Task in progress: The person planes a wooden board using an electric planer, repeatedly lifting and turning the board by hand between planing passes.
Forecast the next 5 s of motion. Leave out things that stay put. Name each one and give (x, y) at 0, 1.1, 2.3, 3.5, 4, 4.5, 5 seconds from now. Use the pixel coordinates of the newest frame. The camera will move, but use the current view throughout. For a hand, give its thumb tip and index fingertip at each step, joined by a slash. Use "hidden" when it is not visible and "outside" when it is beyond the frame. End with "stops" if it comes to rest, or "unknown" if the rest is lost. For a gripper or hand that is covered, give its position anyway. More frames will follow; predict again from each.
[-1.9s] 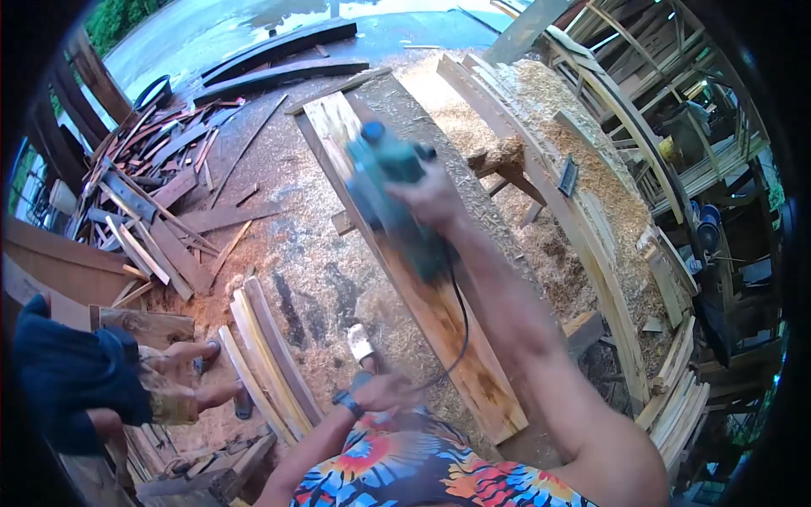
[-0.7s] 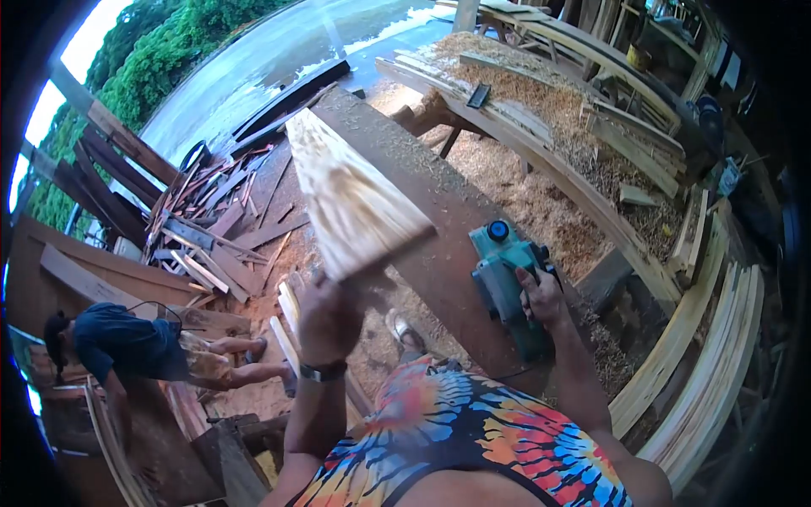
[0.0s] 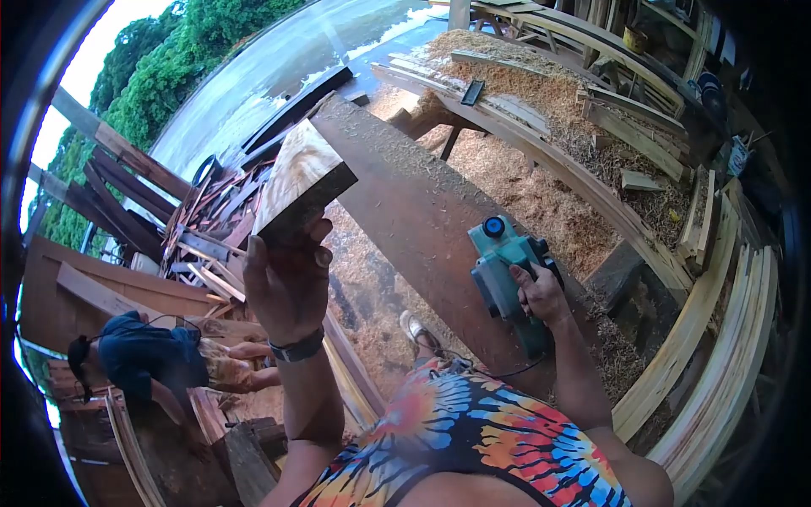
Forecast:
teal electric planer: (509, 279) (509, 277) (504, 282) (507, 282) (507, 281) (505, 278) (487, 312)
pale wooden board with brown streak: (302, 180) (308, 172) (313, 151) (310, 214) (356, 237) (364, 228) (380, 236)
black power cord: (509, 373) (509, 372) (514, 372) hidden hidden hidden (424, 347)
left hand: (246, 240)/(284, 200) (245, 234)/(283, 192) (275, 213)/(289, 170) (361, 283)/(376, 277) (438, 309)/(437, 317) (424, 275)/(428, 292) (421, 276)/(418, 289)
right hand: (514, 267)/(517, 281) (513, 266)/(514, 281) (512, 265)/(513, 274) (520, 259)/(515, 265) (529, 259)/(519, 263) (513, 263)/(510, 261) (497, 337)/(508, 328)

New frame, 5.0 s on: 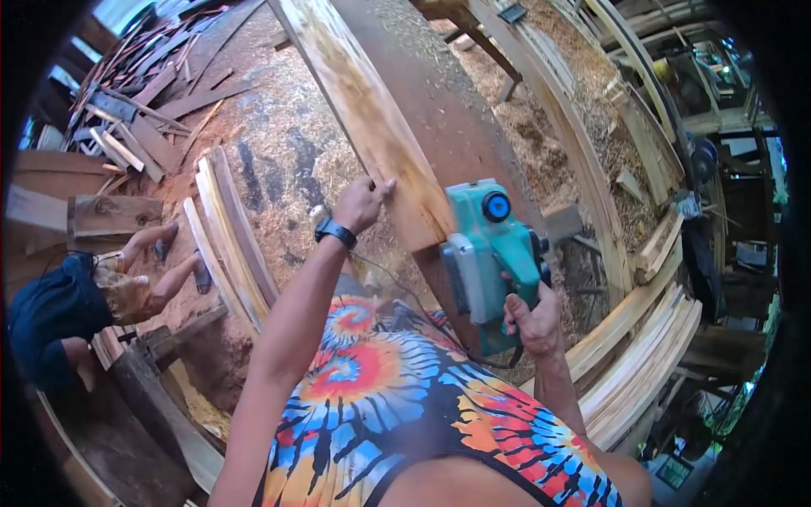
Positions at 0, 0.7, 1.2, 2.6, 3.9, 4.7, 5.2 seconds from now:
teal electric planer: (492, 260) (429, 256) (411, 214) (309, 23) outside (380, 128) (457, 242)
pale wooden board with brown streak: (361, 114) (338, 78) stops
black power cord: (399, 281) hidden hidden (325, 127) (299, 56) (359, 259) (396, 295)
left hand: (393, 180)/(379, 193) (392, 281)/(389, 289) (414, 298)/(414, 293) (328, 126)/(337, 151) (345, 117)/(319, 117) (310, 227)/(297, 235) (373, 268)/(360, 273)
right hand: (507, 297)/(505, 283) (425, 311)/(439, 297) (407, 262)/(423, 253) (284, 13)/(305, 22) outside (382, 158)/(400, 150) (461, 290)/(474, 279)

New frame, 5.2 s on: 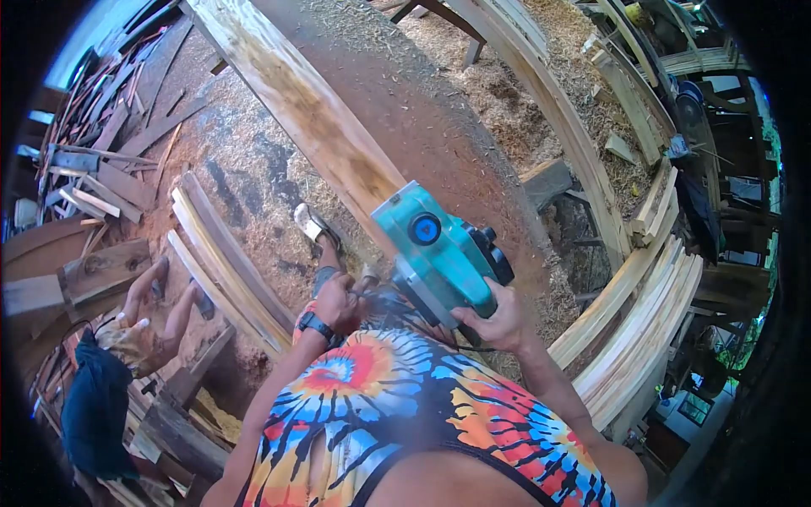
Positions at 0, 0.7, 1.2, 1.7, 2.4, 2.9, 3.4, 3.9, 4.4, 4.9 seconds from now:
teal electric planer: (444, 260) (427, 235) (380, 170) (307, 88) outside outside outside (310, 123) (469, 290) (431, 284)
black power cord: (393, 304) (398, 311) (441, 315) (396, 257) (326, 134) (263, 58) (245, 88) (355, 273) (437, 359) (379, 337)
left hand: (365, 282)/(354, 287) (373, 275)/(362, 279) (372, 257)/(365, 261) (327, 183)/(313, 173) (280, 116)/(261, 104) (283, 115)/(264, 105) (277, 129)/(264, 143) (284, 272)/(278, 277) (353, 321)/(341, 319) (337, 319)/(330, 319)
right hand: (454, 311)/(467, 294) (440, 286)/(454, 271) (377, 198)/(391, 181) (294, 98)/(314, 91) (210, 1)/outside outside outside (311, 159)/(329, 138) (470, 342)/(481, 323) (435, 341)/(452, 325)

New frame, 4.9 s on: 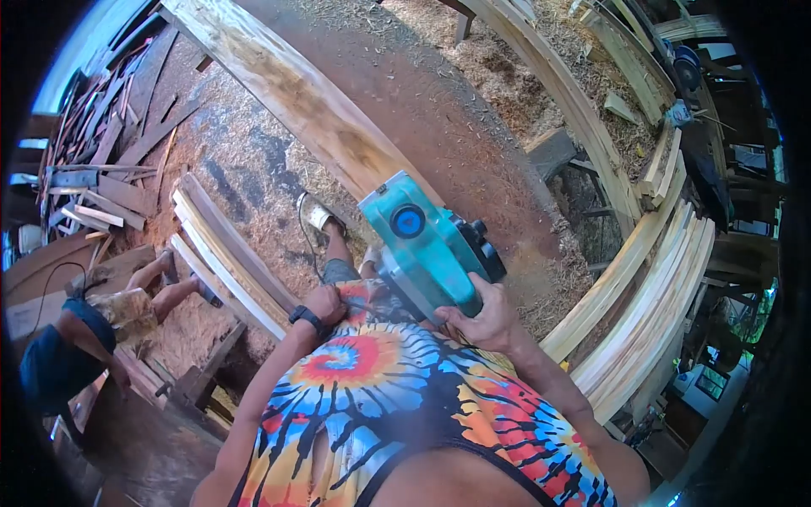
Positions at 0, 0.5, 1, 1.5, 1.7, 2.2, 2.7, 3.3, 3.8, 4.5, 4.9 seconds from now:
teal electric planer: (431, 251) (406, 228) (356, 168) (279, 96) (250, 68) (199, 22) (174, 4) outside (261, 86) (540, 255) (534, 239)
black power cord: (387, 317) (372, 306) (391, 291) (368, 257) (349, 234) (288, 153) (243, 97) (193, 79) (301, 221) (470, 327) hidden
left hand: (342, 302)/(335, 303) (334, 293)/(326, 293) (331, 257)/(321, 257) (283, 201)/(285, 204) (271, 187)/(275, 190) (242, 175)/(249, 180) (213, 132)/(215, 136) (201, 128)/(213, 134) (227, 201)/(221, 190) (389, 275)/(379, 246) (394, 212)/(388, 222)
right hand: (438, 311)/(457, 294) (416, 289)/(440, 275) (356, 217)/(383, 207) (255, 112)/(289, 102) (220, 78)/(251, 68) (170, 24)/(195, 19) (149, 3)/outside (137, 0)/outside (263, 121)/(283, 91) (547, 270)/(550, 261) (548, 246)/(544, 239)

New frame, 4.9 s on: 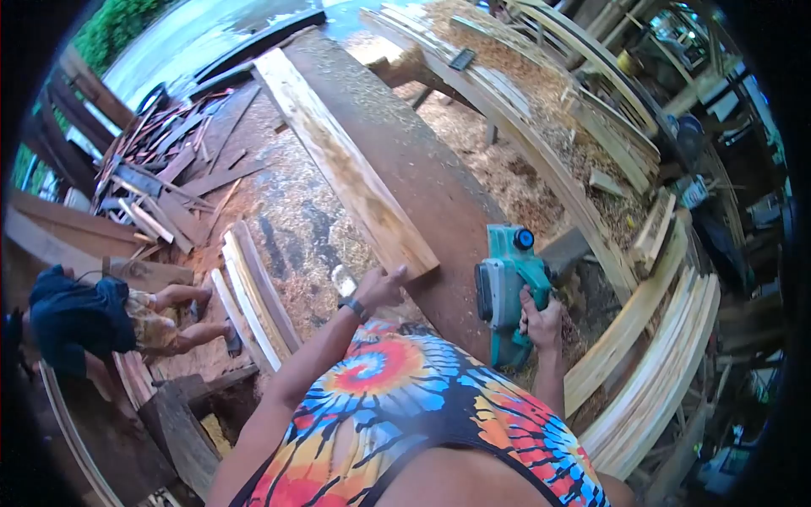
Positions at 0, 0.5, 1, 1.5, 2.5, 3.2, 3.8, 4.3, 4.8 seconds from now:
pale wooden board with brown streak: (345, 171) (344, 149) (337, 70) (336, 61) (330, 66) (316, 77) (253, 107) (251, 107) (335, 186)
left hand: (403, 266)/(399, 278) (369, 240)/(384, 216) (323, 101)/(351, 80) (316, 79)/(346, 59) (301, 87)/(336, 54) (278, 99)/(319, 69) (187, 165)/(240, 119) (190, 171)/(240, 110) (376, 264)/(386, 275)
right hand: (522, 292)/(523, 292) (519, 294)/(523, 291) (520, 293)/(523, 292) (519, 293)/(523, 292) (519, 294)/(523, 293) (520, 294)/(524, 293) (518, 296)/(523, 294) (519, 295)/(523, 294) (546, 294)/(527, 291)

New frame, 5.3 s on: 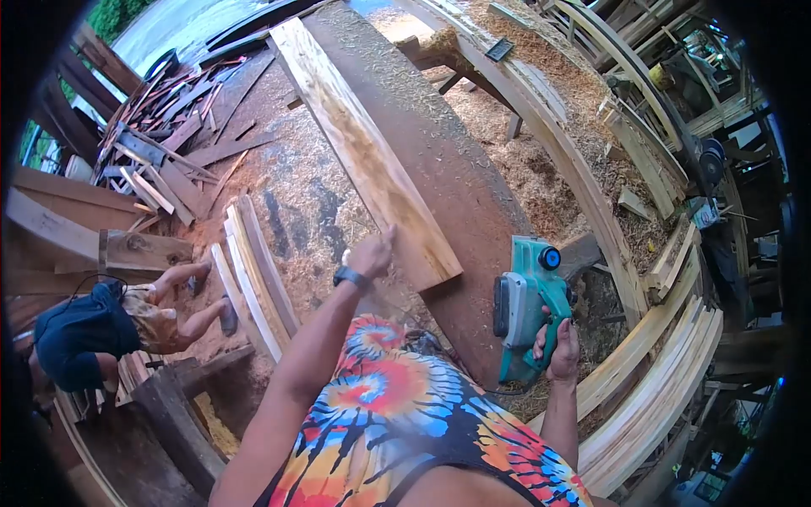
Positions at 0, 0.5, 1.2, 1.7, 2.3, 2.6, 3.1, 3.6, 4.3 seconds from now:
teal electric planer: (532, 304) (468, 282) (323, 142) (285, 68) (308, 84) (410, 208) (463, 284) (441, 254) (384, 160)
black power cord: (494, 390) (419, 335) (401, 302) (358, 203) (347, 248) (394, 320) (428, 367) (400, 336) (414, 291)
left hand: (394, 225)/(387, 258) (350, 218)/(341, 213) (371, 303)/(379, 303) (330, 229)/(339, 226) (308, 263)/(300, 267) (336, 283)/(329, 282) (366, 294)/(360, 288) (370, 278)/(363, 280) (374, 238)/(366, 235)
right hand: (571, 318)/(545, 309) (501, 300)/(483, 293) (312, 158)/(335, 168) (271, 68)/(288, 76) (301, 86)/(309, 85) (410, 237)/(425, 230) (463, 333)/(478, 321) (450, 304)/(460, 290) (386, 185)/(400, 180)

